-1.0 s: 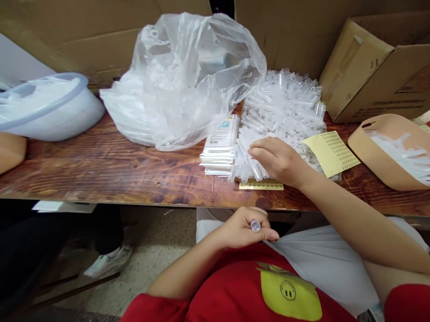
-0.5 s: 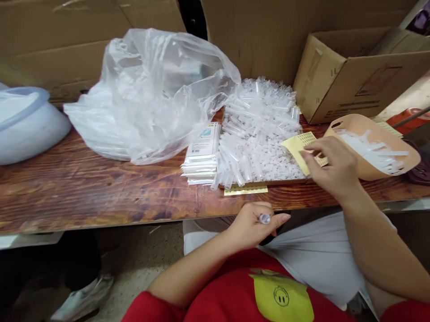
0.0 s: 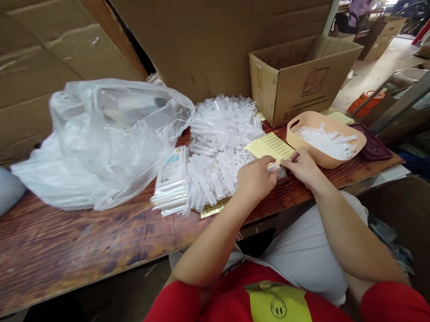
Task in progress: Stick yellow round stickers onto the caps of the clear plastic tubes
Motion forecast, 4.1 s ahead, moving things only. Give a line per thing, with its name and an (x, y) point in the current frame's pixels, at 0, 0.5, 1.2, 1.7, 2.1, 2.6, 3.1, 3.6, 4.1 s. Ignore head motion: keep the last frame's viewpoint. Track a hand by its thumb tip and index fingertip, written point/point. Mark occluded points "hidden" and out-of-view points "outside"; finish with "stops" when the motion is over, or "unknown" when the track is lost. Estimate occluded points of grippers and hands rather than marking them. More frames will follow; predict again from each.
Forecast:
yellow sheet of round stickers: (270, 147) (280, 139) (290, 137) (288, 137) (289, 140) stops
left hand: (273, 169)/(273, 163) (275, 157)/(278, 153) (276, 159)/(279, 156) (274, 162)/(278, 158) (275, 158)/(277, 157) (276, 161)/(278, 157) (276, 160)/(276, 158) (275, 163)/(279, 157) (274, 163)/(277, 159)

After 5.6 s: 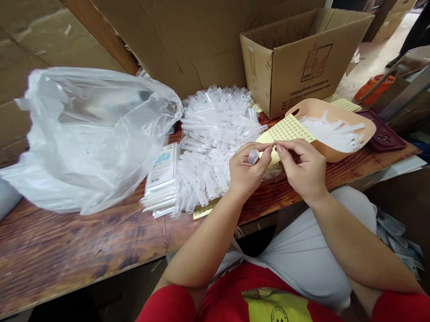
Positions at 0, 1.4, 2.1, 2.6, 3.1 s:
clear plastic tube with cap: (253, 157) (260, 161) (262, 163) stops
left hand: (272, 148)/(274, 148) (275, 153)/(278, 154) (272, 160)/(278, 155) (271, 161)/(279, 155) (270, 163)/(279, 156)
right hand: (278, 147)/(273, 147) (283, 152)/(279, 150) (274, 167)/(265, 162) (274, 169)/(264, 164) (271, 172)/(261, 167)

